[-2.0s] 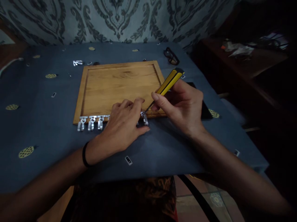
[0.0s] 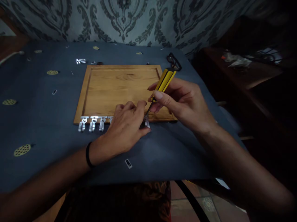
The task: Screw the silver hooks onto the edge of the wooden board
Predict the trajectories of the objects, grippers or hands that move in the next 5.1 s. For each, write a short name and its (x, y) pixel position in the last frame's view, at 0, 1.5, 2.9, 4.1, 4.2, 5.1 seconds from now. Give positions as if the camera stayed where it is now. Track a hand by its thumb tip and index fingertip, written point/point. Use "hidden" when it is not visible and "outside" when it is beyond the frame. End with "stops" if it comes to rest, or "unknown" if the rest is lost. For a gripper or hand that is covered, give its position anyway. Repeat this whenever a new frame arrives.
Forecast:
yellow and black screwdriver: (161, 88) (175, 91) (180, 90) (192, 84) (181, 88) (166, 94)
right hand: (150, 97)/(149, 92) (167, 91)/(167, 89) (168, 89)/(174, 93) (177, 84)/(182, 86) (170, 87)/(176, 89) (152, 100)/(159, 97)

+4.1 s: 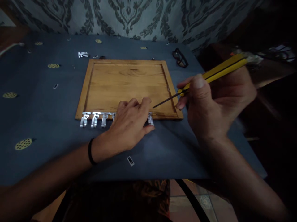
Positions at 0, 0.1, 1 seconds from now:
yellow and black screwdriver: (207, 78) (193, 83) (176, 89)
right hand: (189, 78)/(194, 81) (180, 82)/(187, 84) (160, 96)/(167, 92)

